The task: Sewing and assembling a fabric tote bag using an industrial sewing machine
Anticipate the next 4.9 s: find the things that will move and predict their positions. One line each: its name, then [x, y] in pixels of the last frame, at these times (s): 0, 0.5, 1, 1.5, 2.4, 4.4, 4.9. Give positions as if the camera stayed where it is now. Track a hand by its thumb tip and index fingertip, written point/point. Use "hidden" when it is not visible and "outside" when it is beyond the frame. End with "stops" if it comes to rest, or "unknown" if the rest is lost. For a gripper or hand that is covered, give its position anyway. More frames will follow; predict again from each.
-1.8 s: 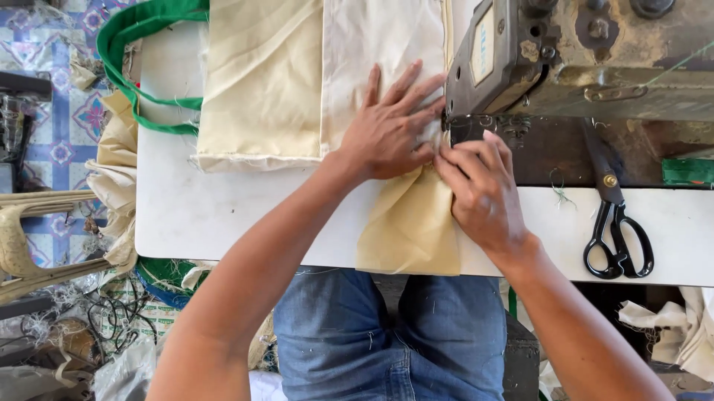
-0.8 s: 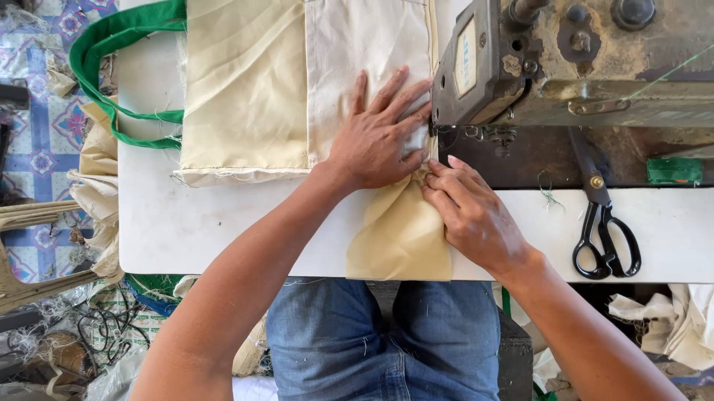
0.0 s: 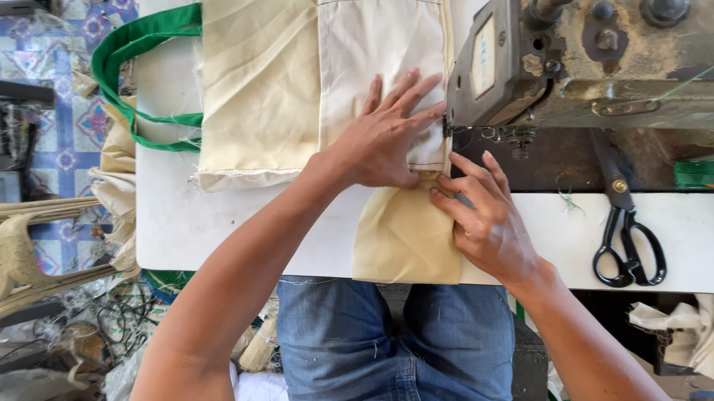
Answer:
cream tote bag with green handles: [320, 76] [322, 66] [323, 64] [323, 71] [324, 57] [327, 35] [318, 41]
left hand: [418, 182]/[447, 105] [430, 163]/[425, 159] [441, 162]/[431, 170] [445, 166]/[439, 166] [444, 143]/[443, 142] [442, 153]/[437, 139] [440, 151]/[434, 138]
right hand: [466, 197]/[435, 193] [462, 197]/[433, 197] [450, 199]/[433, 201] [442, 205]/[438, 208] [444, 188]/[440, 192] unknown

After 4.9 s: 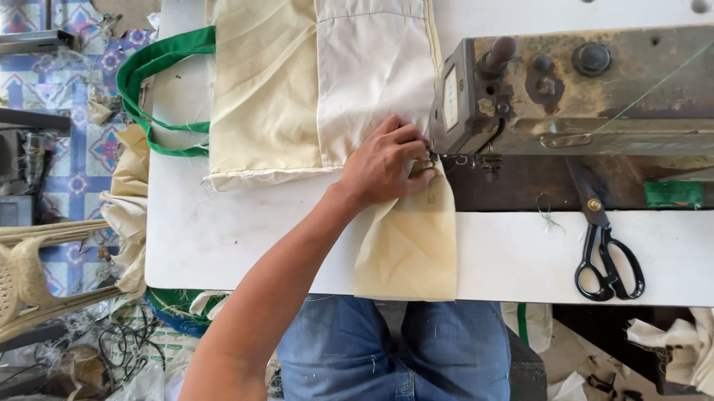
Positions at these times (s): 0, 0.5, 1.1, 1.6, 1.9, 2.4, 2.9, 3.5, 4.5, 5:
cream tote bag with green handles: [319, 78] [322, 71] [335, 130] [311, 234] [313, 228] [331, 250] [325, 266] [334, 286] [326, 263] [325, 257]
left hand: [429, 171]/[424, 159] [272, 151]/[268, 149] [363, 238]/[339, 268] [305, 308]/[301, 305] [338, 313]/[335, 317] [391, 381]/[397, 389] outside outside [421, 386]/[417, 362] [422, 384]/[406, 386]

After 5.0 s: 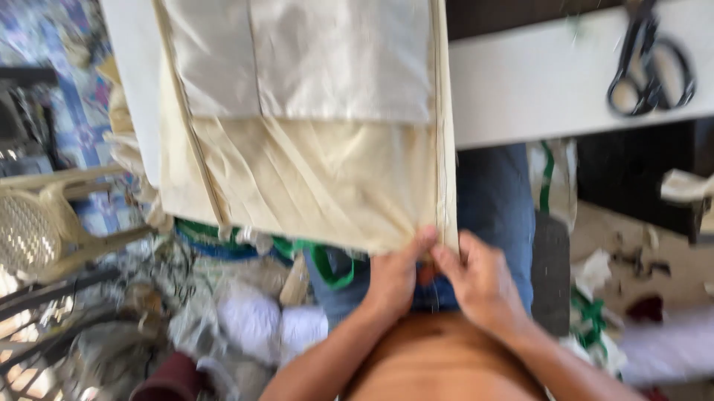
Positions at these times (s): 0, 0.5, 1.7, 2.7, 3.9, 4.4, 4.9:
cream tote bag with green handles: [312, 120] [315, 130] [322, 129] [312, 126] [312, 132] [306, 128] [298, 117]
left hand: [432, 236]/[417, 243] [440, 237]/[430, 232] [451, 242]/[432, 228] [445, 239]/[426, 217] [440, 231]/[434, 226] [432, 232]/[426, 215] [422, 223]/[419, 221]
right hand: [435, 255]/[435, 273] [465, 237]/[446, 249] [456, 248]/[456, 243] [465, 18]/[461, 31] outside/[431, 1] [423, 35]/outside [418, 22]/outside

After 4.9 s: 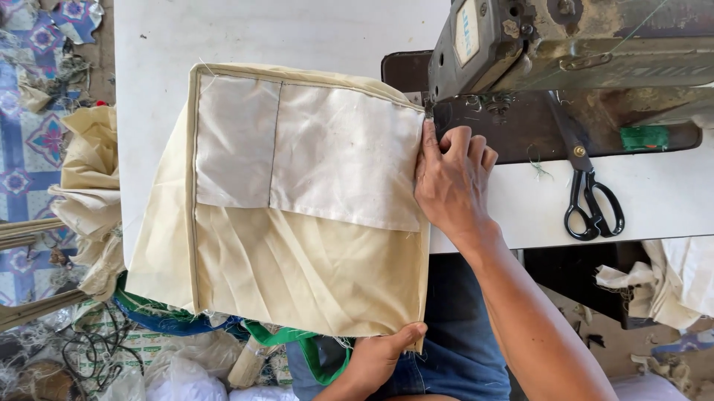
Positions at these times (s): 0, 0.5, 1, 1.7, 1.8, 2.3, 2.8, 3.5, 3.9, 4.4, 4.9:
cream tote bag with green handles: [307, 215] [320, 220] [321, 217] [322, 218] [322, 219] [318, 218] [314, 215] [305, 202] [311, 197] [319, 205] [316, 204]
left hand: [422, 325]/[414, 317] [445, 320]/[430, 307] [449, 317]/[443, 311] [451, 324]/[445, 319] [450, 325]/[447, 324] [449, 325]/[436, 310] [444, 322]/[438, 314] [422, 321]/[415, 309] [439, 302]/[433, 298] [452, 308]/[448, 304] [443, 313]/[442, 299]
right hand: [426, 150]/[427, 116] [433, 144]/[430, 115] [438, 149]/[443, 129] [445, 140]/[443, 146] [445, 138]/[444, 148] [436, 133]/[440, 138] [434, 178]/[431, 158] [425, 188]/[431, 163] [433, 181]/[433, 154] [432, 149]/[442, 155] [441, 252]/[439, 240]

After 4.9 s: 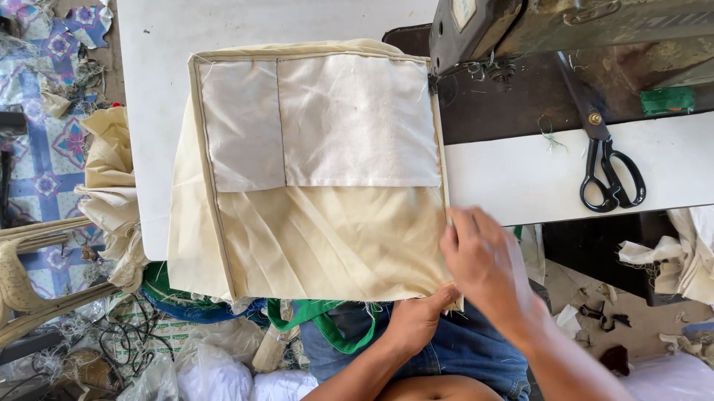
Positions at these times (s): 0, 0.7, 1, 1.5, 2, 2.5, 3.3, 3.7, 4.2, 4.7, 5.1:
cream tote bag with green handles: [326, 186] [333, 187] [336, 189] [334, 191] [333, 188] [339, 192] [340, 191] [335, 190] [331, 191] [331, 179] [329, 158]
left hand: [457, 288]/[456, 276] [464, 300]/[452, 280] [466, 305]/[462, 292] [465, 309]/[468, 312] [465, 312]/[467, 328] [430, 138]/[429, 139] [437, 145]/[437, 119] [433, 158]/[435, 118] [427, 168]/[444, 131] [423, 150]/[445, 117] [421, 130]/[442, 99]
right hand: [453, 228]/[450, 216] [467, 292]/[459, 279] [468, 298]/[463, 285] [472, 308]/[466, 300] [470, 303]/[461, 296] [479, 305]/[470, 306] [477, 300]/[474, 308] [476, 291]/[470, 305] [467, 293]/[463, 300] [475, 275]/[464, 280] [471, 250]/[459, 253]

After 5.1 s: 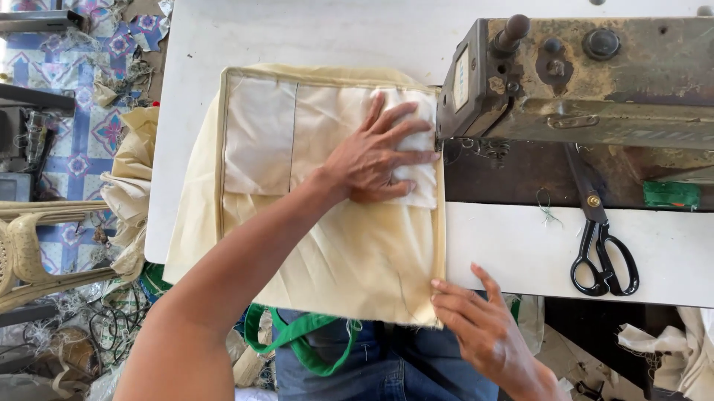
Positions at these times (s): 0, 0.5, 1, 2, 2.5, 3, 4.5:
cream tote bag with green handles: [326, 198] [327, 196] [326, 188] [325, 172] [326, 152] [329, 151] [327, 115]
left hand: [415, 186]/[440, 161] [425, 215]/[441, 180] [423, 202]/[439, 171] [445, 162]/[440, 118] [446, 175]/[447, 108] [446, 162]/[447, 121] [442, 147]/[449, 109]
right hand: [445, 311]/[433, 312] [447, 305]/[431, 309] [450, 293]/[433, 295] [439, 282]/[430, 285] [448, 263]/[434, 272] [447, 263]/[431, 265] [444, 226]/[434, 226]

